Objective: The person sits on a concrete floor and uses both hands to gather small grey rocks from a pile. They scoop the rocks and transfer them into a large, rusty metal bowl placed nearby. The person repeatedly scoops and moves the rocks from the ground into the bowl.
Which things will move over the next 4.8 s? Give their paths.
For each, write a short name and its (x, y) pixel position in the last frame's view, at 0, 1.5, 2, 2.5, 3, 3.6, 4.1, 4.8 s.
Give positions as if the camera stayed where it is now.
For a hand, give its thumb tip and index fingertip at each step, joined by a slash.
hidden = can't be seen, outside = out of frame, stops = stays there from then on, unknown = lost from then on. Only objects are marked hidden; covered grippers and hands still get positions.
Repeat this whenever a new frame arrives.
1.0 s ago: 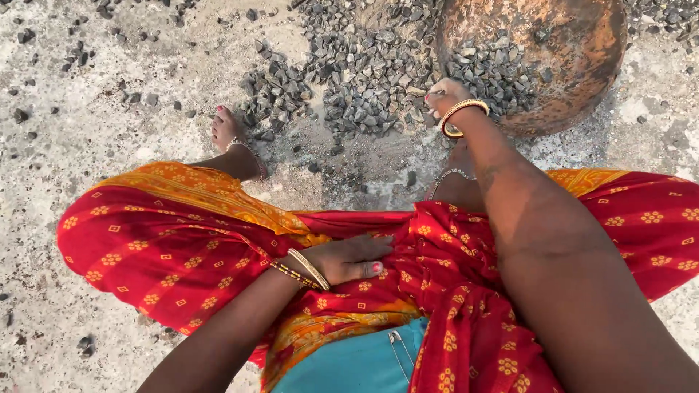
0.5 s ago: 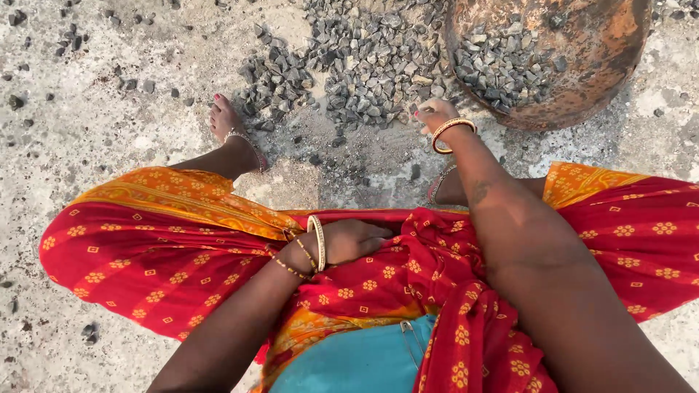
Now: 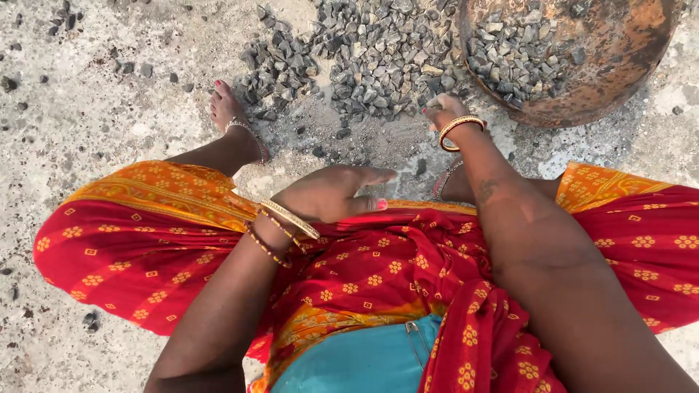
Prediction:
handful of small grey rocks: hidden (384, 109) (378, 112) (429, 83) (492, 50) hidden hidden hidden
handful of small grey rocks: hidden hidden hidden hidden hidden (392, 95) (406, 78) (420, 74)
left hand: (379, 204)/(392, 171) (373, 134)/(363, 100) (378, 118)/(369, 104) (428, 88)/(425, 77) (461, 50)/(459, 42) (352, 112)/(325, 87) (398, 90)/(393, 70) (438, 75)/(438, 72)
right hand: (425, 112)/(428, 107) (391, 129)/(409, 97) (380, 126)/(389, 113) (444, 78)/(440, 76) (533, 51)/(535, 51) (442, 114)/(461, 98) (410, 97)/(445, 71) (428, 69)/(416, 75)

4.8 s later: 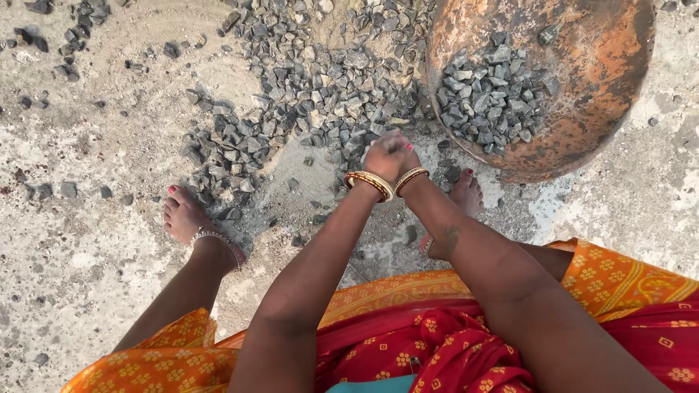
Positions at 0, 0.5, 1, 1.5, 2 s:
handful of small grey rocks: (387, 145) (476, 125) hidden hidden hidden
handful of small grey rocks: hidden hidden (351, 188) (349, 181) (412, 140)
left hand: (409, 148)/(406, 141) (367, 162)/(360, 146) (336, 211)/(323, 173) (351, 195)/(345, 176) (402, 145)/(401, 125)
right hand: (393, 133)/(380, 140) (487, 111)/(485, 114) (375, 203)/(381, 173) (356, 190)/(357, 169) (432, 126)/(414, 126)

